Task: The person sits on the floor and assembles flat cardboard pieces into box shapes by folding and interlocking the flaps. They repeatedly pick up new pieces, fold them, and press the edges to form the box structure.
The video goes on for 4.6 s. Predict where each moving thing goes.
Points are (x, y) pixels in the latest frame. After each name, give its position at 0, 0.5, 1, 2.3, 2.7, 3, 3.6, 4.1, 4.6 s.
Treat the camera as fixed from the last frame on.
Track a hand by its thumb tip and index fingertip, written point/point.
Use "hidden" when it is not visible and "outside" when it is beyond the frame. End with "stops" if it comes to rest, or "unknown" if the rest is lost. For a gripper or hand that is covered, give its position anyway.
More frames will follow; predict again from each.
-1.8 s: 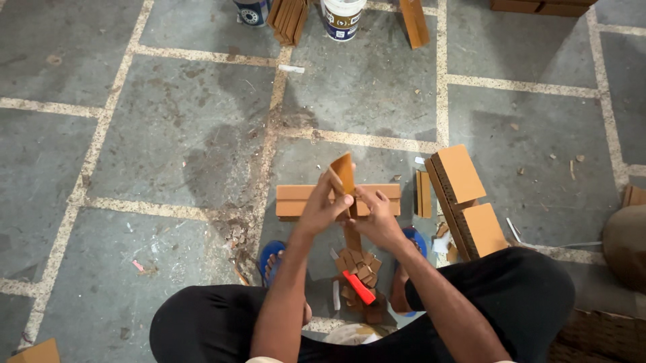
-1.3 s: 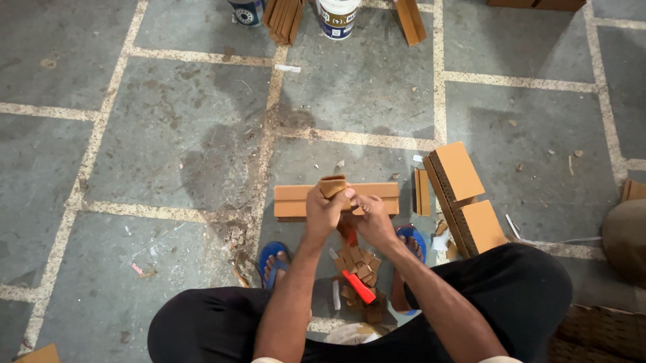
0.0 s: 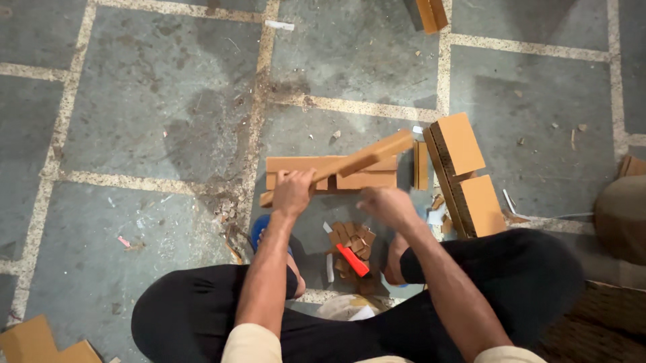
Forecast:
long folded cardboard edge strip: (338, 167) (327, 190) (333, 187) (339, 181) stops
left hand: (308, 182)/(314, 170) (308, 198)/(313, 182) (313, 203)/(317, 160) (307, 169)/(281, 149) (282, 184)/(265, 179) (283, 185)/(264, 180) (331, 187)/(313, 149) (326, 196)/(327, 153) (330, 197)/(327, 155)
right hand: (360, 204)/(364, 190) (364, 204)/(363, 186) (367, 198)/(363, 172) (374, 169)/(394, 146) (384, 180)/(402, 169) (382, 181)/(402, 170) (355, 197)/(372, 157) (357, 190)/(354, 149) (370, 193)/(376, 149)

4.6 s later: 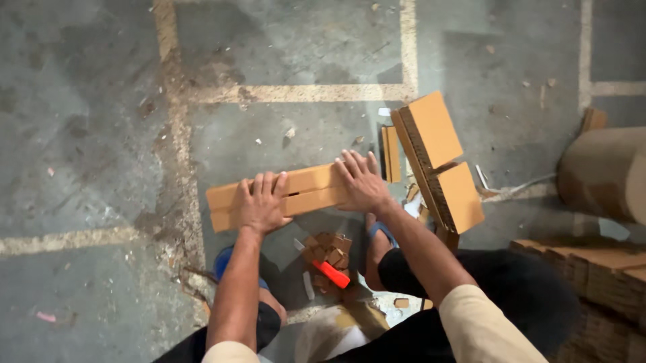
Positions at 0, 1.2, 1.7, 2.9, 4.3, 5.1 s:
left hand: (293, 218)/(283, 173) (220, 189)/(204, 190) (224, 191)/(209, 191) (276, 209)/(277, 175) (226, 188)/(196, 168) (316, 169)/(297, 151)
right hand: (337, 209)/(339, 159) (342, 172)/(368, 154) (348, 169)/(367, 154) (323, 216)/(310, 170) (314, 212)/(306, 168) (315, 207)/(302, 169)

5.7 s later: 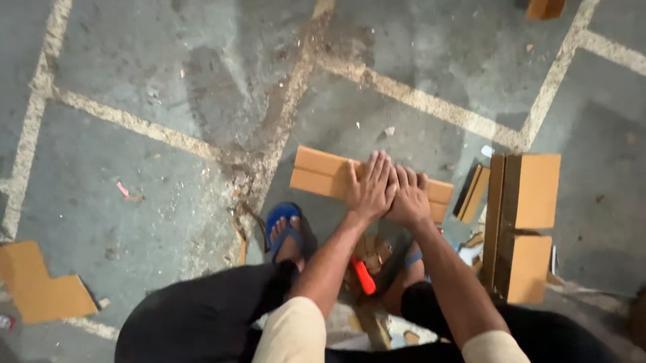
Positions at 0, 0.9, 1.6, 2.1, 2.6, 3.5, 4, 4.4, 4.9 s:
long folded cardboard edge strip: (367, 194) (369, 194) (362, 189) (368, 185) (362, 184) (368, 189) (364, 188) (361, 192) (354, 189)
cardboard block with edge strips: (370, 185) (371, 180) (364, 176) (371, 174) (364, 172) (371, 177) (367, 175) (364, 179) (356, 178)
left hand: (395, 181)/(387, 151) (298, 130)/(297, 133) (367, 207)/(377, 158) (370, 205)/(377, 157) (368, 201)/(377, 156) (369, 204)/(376, 158) (383, 185)/(373, 143) (315, 161)/(311, 141) (356, 190)/(345, 147)
right hand: (381, 196)/(390, 161) (380, 209)/(390, 163) (373, 200)/(391, 156) (415, 168)/(438, 147) (377, 173)/(395, 143) (401, 210)/(420, 167) (392, 208)/(409, 165) (395, 208)/(408, 166) (382, 206)/(398, 167)

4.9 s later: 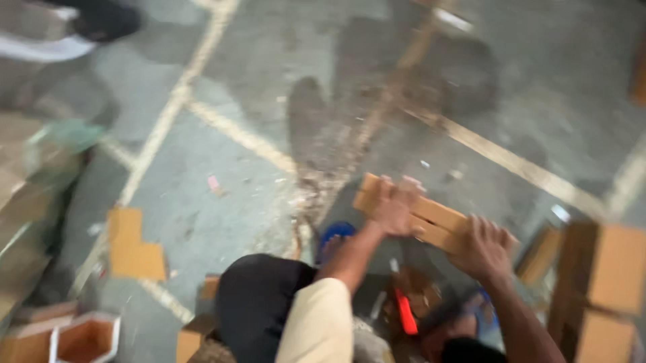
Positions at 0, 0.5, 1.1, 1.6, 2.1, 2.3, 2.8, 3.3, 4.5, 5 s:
long folded cardboard edge strip: (422, 231) (438, 239) (418, 234) (422, 233) (428, 234) (428, 232) (432, 242) (433, 243) (444, 215) (443, 209)
cardboard block with edge strips: (426, 221) (443, 231) (421, 224) (427, 222) (435, 221) (435, 220) (438, 230) (441, 230) (438, 227) (435, 224)
left hand: (423, 233)/(419, 189) (383, 227)/(404, 188) (361, 212)/(380, 182) (362, 217)/(384, 179) (382, 195)/(374, 165) (383, 195)/(371, 164) (455, 198)/(451, 180) (406, 185)/(389, 163) (418, 193)/(413, 179) (444, 209)/(438, 193)
right hand: (448, 255)/(473, 218) (457, 255)/(491, 225) (451, 263)/(473, 224) (457, 252)/(489, 220) (524, 243)/(511, 248) (509, 244)/(508, 243) (459, 201)/(475, 188) (496, 231)/(516, 221) (491, 228)/(505, 218) (446, 212)/(460, 197)

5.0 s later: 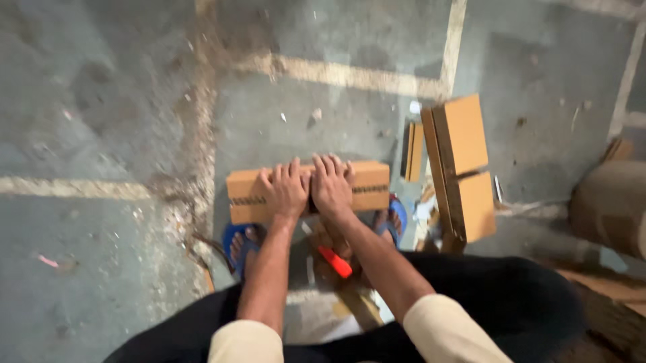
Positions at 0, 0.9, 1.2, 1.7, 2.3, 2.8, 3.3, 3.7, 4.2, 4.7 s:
cardboard block with edge strips: (308, 192) (306, 206) (307, 207) (308, 213) outside outside (551, 277) (549, 273) (513, 320) (511, 359)
left hand: (309, 174)/(296, 161) (239, 161)/(239, 163) (197, 183)/(201, 188) (245, 214)/(267, 208) (329, 179)/(359, 127) (357, 159)/(376, 127) (386, 162)/(390, 130) (405, 156)/(411, 128) (462, 169)/(469, 140) (461, 142)/(466, 132)
right hand: (311, 176)/(315, 155) (365, 179)/(368, 180) (324, 214)/(336, 172) (314, 227)/(301, 176) (538, 167)/outside (554, 285)/(615, 293) (482, 276)/(523, 284) (468, 286)/(513, 290) (452, 347)/(489, 341) (460, 338)/(494, 355)

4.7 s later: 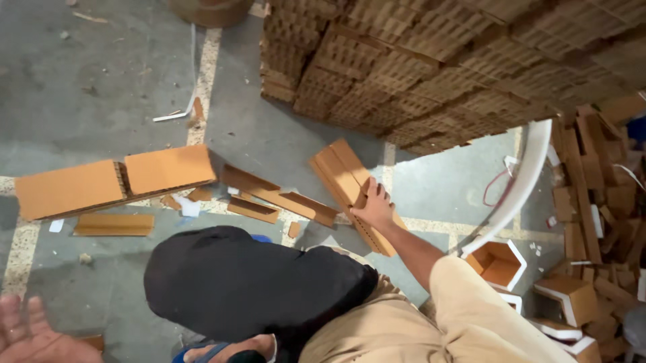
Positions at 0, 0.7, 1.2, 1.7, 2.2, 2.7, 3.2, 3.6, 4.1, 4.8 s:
cardboard block with edge strips: (357, 198) (418, 221) (419, 215) (405, 248) hidden hidden hidden hidden hidden hidden
notched honeycomb cardboard block: (118, 183) (118, 183) (118, 183) (118, 183) (129, 223) outside outside outside outside outside
left hand: (5, 343)/(5, 315) (39, 291)/(29, 268) (17, 344)/outside outside outside outside outside outside outside outside
right hand: (351, 212)/(372, 178) (405, 244)/(434, 214) (401, 232)/(432, 211) (198, 254)/(176, 219) (153, 262)/(128, 235) outside outside outside (186, 308)/(187, 295) (181, 307)/(184, 292)

